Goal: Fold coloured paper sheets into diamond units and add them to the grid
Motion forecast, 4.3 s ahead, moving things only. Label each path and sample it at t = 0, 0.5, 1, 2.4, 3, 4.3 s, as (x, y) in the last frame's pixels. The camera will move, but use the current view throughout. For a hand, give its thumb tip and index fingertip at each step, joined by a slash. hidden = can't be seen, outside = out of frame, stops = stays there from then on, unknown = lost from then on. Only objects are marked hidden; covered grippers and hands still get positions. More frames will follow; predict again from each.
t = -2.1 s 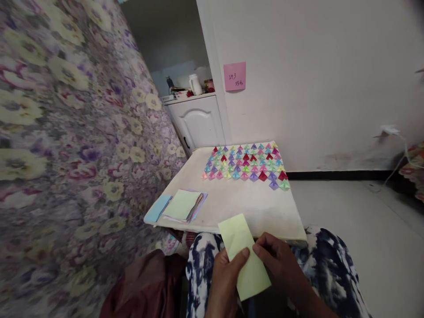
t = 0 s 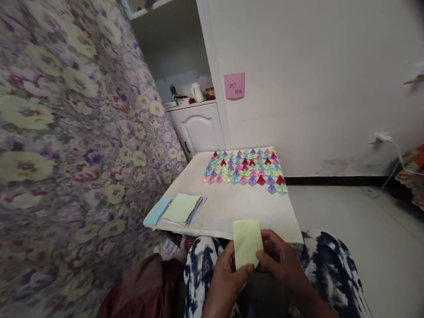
pale yellow-green folded paper sheet: (248, 243) (254, 240) (253, 243) (248, 252) (242, 252) (246, 255)
left hand: (257, 265)/(253, 240) (256, 265)/(251, 245) (243, 255)/(233, 241) (245, 252)/(244, 242) (235, 246)/(239, 241) (248, 252)/(251, 247)
right hand: (256, 254)/(253, 240) (257, 251)/(254, 237) (252, 257)/(251, 254) (256, 243)/(255, 246) (271, 244)/(260, 229) (263, 268)/(256, 269)

